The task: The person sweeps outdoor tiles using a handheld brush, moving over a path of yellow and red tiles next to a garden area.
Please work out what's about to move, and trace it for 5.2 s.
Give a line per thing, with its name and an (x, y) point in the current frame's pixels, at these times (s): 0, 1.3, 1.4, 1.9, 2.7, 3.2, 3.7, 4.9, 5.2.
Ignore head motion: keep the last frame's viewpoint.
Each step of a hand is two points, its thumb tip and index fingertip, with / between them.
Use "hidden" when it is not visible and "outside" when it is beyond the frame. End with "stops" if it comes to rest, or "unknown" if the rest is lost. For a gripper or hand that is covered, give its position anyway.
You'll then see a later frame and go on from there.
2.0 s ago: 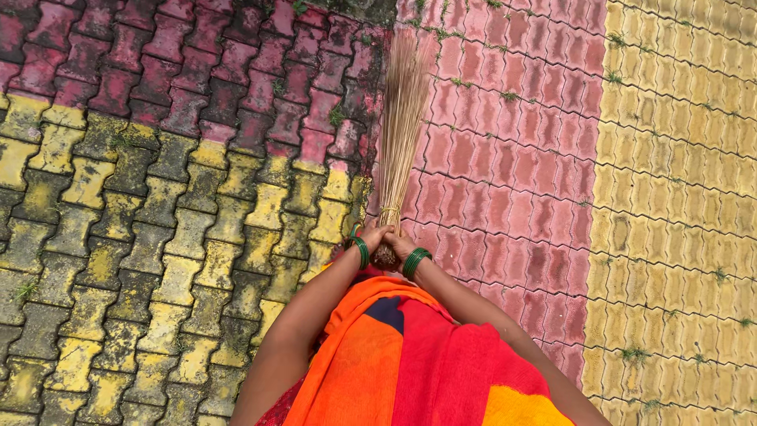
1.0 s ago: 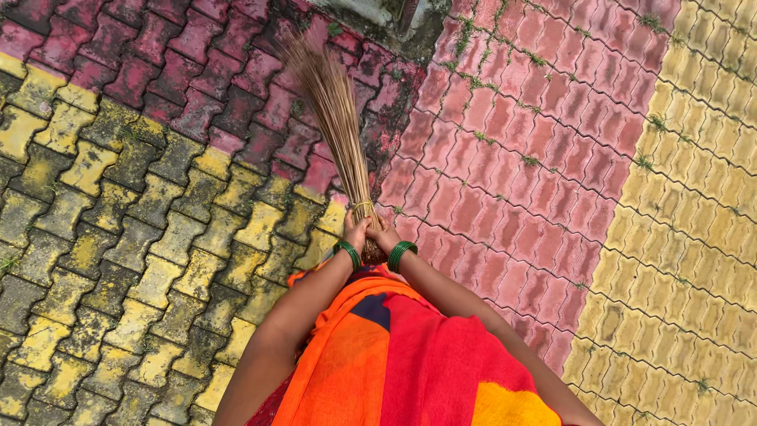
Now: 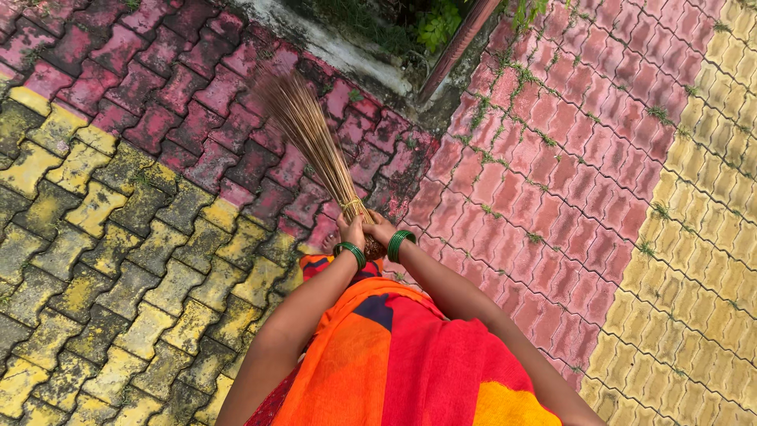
straw hand broom: (330, 168) (389, 59) (395, 88) (309, 39) (261, 86) outside (220, 42) outside outside
left hand: (360, 212)/(345, 208) (391, 103)/(380, 103) (395, 114)/(391, 125) (333, 68)/(329, 76) (302, 66)/(306, 73) outside (253, 12)/(261, 30) outside outside
right hand: (358, 225)/(365, 208) (381, 108)/(378, 106) (378, 114)/(375, 115) (331, 79)/(329, 84) (299, 78)/(298, 88) outside (259, 11)/(256, 23) outside outside

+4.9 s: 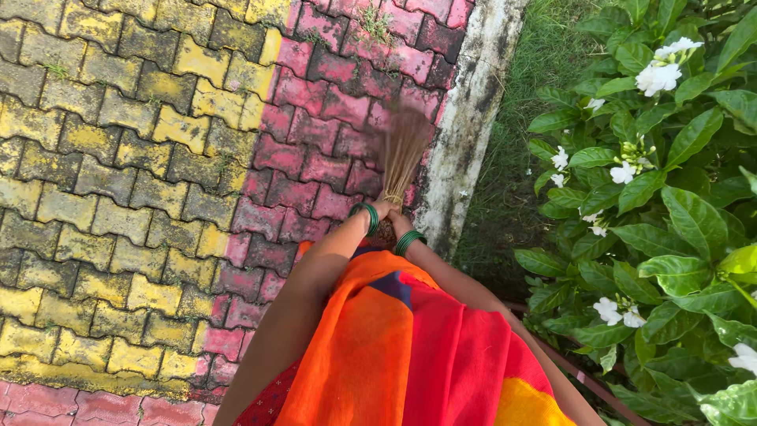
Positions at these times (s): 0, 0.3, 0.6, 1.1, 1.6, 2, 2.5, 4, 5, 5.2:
straw hand broom: (399, 169) (442, 132) (334, 111) (449, 88) (354, 12) (413, 21) outside outside outside outside
left hand: (405, 207)/(399, 211) (424, 167)/(417, 163) (390, 150)/(369, 153) (448, 109)/(440, 116) (392, 55)/(378, 59) (432, 58)/(424, 72) outside outside outside outside
right hand: (375, 214)/(373, 214) (410, 170)/(408, 166) (386, 167)/(384, 151) (425, 101)/(412, 109) (386, 58)/(382, 53) (409, 44)/(405, 52) outside outside outside outside

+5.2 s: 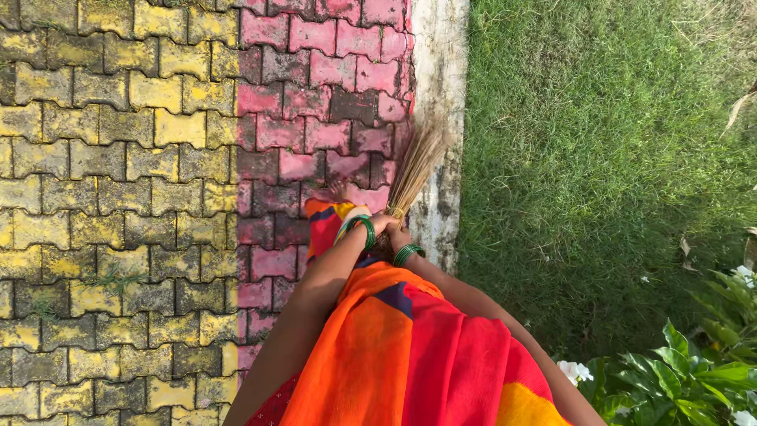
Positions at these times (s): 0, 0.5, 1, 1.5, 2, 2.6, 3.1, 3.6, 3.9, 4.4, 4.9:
straw hand broom: (408, 183) (330, 111) (384, 102) (340, 15) (406, 23) outside outside outside outside outside outside
left hand: (404, 216)/(405, 209) (362, 163)/(348, 157) (386, 139)/(374, 139) (377, 70)/(362, 70) (418, 65)/(414, 72) outside/(374, 9) outside outside outside outside outside
right hand: (380, 221)/(378, 219) (361, 178)/(358, 164) (361, 141)/(359, 146) (368, 82)/(368, 77) (393, 67)/(386, 76) (400, 8)/(398, 9) outside outside outside outside outside

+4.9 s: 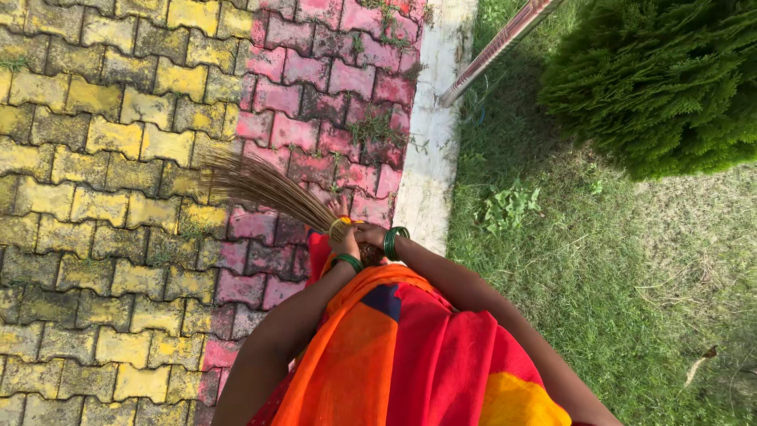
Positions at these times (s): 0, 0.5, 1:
straw hand broom: (296, 202) (422, 149) (276, 118)
left hand: (352, 216)/(342, 218) (399, 184)/(397, 189) (333, 138)/(318, 142)
right hand: (351, 235)/(345, 227) (375, 174)/(369, 175) (332, 149)/(327, 144)

